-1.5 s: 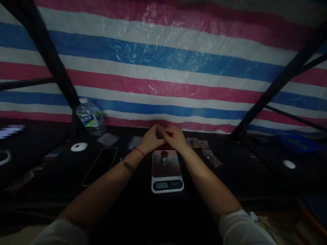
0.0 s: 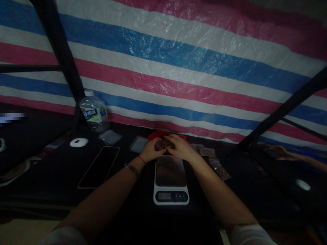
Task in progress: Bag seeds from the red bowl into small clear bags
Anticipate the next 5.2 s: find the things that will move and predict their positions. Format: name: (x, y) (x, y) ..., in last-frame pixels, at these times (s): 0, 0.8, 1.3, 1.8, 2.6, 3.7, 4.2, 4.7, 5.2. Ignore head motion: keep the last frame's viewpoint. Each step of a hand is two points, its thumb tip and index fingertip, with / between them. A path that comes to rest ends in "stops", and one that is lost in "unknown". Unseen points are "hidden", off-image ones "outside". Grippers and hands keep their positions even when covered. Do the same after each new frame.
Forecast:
small clear measuring cup: (167, 144) (165, 144) (170, 159) (168, 161) stops
small clear zip bag: (159, 145) (158, 146) (151, 145) (150, 148) (162, 139) (162, 142) (161, 143) stops
left hand: (165, 150)/(164, 143) (165, 150)/(164, 143) (152, 136)/(157, 134) (150, 137)/(158, 138) (162, 143)/(161, 138) (158, 138)/(158, 138) (158, 137)/(156, 138) (159, 138)/(157, 139) (160, 140)/(159, 141)
right hand: (168, 148)/(162, 138) (168, 147)/(163, 137) (171, 165)/(166, 153) (157, 144)/(154, 142) (168, 135)/(167, 134) (166, 137)/(165, 138) (166, 137)/(165, 138) (165, 139)/(164, 140) (164, 139)/(163, 141)

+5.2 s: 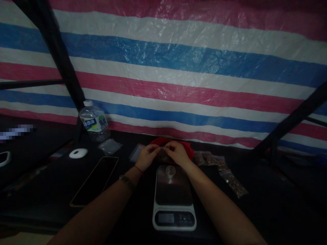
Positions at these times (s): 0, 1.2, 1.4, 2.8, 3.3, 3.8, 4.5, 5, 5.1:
small clear zip bag: (162, 154) (158, 151) (158, 152) (161, 150) (164, 150) (210, 157) (219, 186) (217, 181) (216, 181)
left hand: (161, 149)/(160, 149) (162, 151)/(162, 149) (162, 152)/(162, 150) (161, 154)/(161, 146) (163, 154)/(162, 147) (153, 144)/(155, 143) (145, 146)/(145, 146) (143, 153)/(141, 156) (142, 152)/(140, 156)
right hand: (165, 148)/(164, 150) (164, 149)/(163, 150) (164, 150)/(162, 152) (167, 145)/(165, 146) (169, 145)/(168, 144) (216, 149)/(212, 149) (217, 177)/(213, 173) (212, 181)/(208, 177) (210, 177)/(206, 174)

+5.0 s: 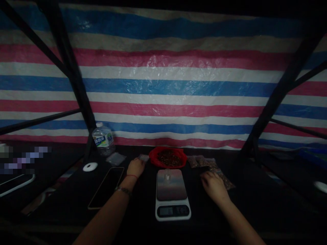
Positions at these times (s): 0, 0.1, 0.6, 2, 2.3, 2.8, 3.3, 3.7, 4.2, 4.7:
small clear zip bag: (206, 178) (205, 178) (211, 184) stops
small clear zip bag: (143, 159) (143, 158) (164, 149) (172, 157) (172, 157) (169, 156) (165, 154) (164, 153) (163, 159) (150, 153)
left hand: (145, 162)/(143, 166) (143, 161)/(142, 165) (159, 153)/(163, 152) (169, 166)/(169, 163) (167, 163)/(169, 164) (167, 163)/(168, 165) (165, 160)/(164, 163) (169, 166)/(171, 164) (165, 164)/(165, 153) (153, 154)/(151, 150)
right hand: (204, 179)/(200, 177) (201, 176)/(198, 174) (175, 150)/(172, 152) (169, 162)/(169, 164) (169, 162)/(169, 164) (170, 163)/(169, 165) (173, 162)/(169, 164) (173, 160)/(168, 155) (170, 160)/(167, 159) (167, 172)/(165, 162)

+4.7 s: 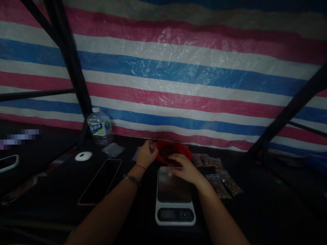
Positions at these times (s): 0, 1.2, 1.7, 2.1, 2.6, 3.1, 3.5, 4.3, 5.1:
small clear zip bag: (152, 146) hidden (155, 140) (156, 140) (157, 140) (157, 142) (158, 142) (159, 142) (155, 142)
right hand: (171, 170)/(168, 158) (176, 152)/(177, 146) (180, 142)/(180, 142) (177, 152)/(175, 151) (180, 148)/(175, 146) (178, 150)/(174, 147) (177, 149)/(173, 146) (177, 150)/(172, 146) (183, 147)/(179, 144)

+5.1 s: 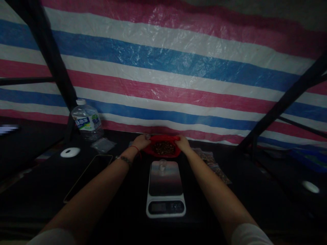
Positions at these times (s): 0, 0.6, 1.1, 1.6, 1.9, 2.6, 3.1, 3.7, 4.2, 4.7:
small clear measuring cup: (162, 165) (162, 165) (162, 165) (162, 165) (162, 165) (161, 154) (160, 146) (158, 144) hidden hidden
small clear zip bag: (148, 137) (145, 135) (143, 133) (150, 149) (153, 148) (151, 147) (152, 149) (152, 149) (149, 146) (149, 147)
right hand: (176, 141)/(173, 139) (174, 141)/(171, 142) (176, 138)/(176, 132) (167, 154)/(166, 146) (161, 155)/(156, 148) (162, 151)/(158, 150) (162, 145)/(158, 144) (160, 143)/(157, 142) (159, 158)/(155, 163) (165, 161)/(159, 164)

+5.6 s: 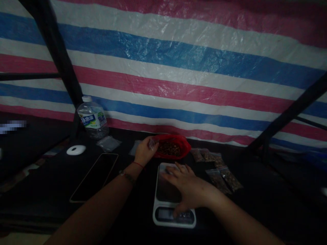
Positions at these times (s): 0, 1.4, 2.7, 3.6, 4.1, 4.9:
small clear zip bag: (152, 144) (158, 149) (157, 147) (156, 146) (158, 148) (159, 148)
left hand: (157, 144)/(154, 139) (162, 150)/(161, 143) (162, 149)/(160, 143) (160, 148)/(159, 142) (163, 150)/(161, 145) (162, 150)/(161, 142)
right hand: (174, 214)/(160, 172) (169, 144)/(165, 143) (168, 141)/(159, 138) (171, 147)/(166, 147) (164, 144)/(159, 144) (167, 141)/(163, 141)

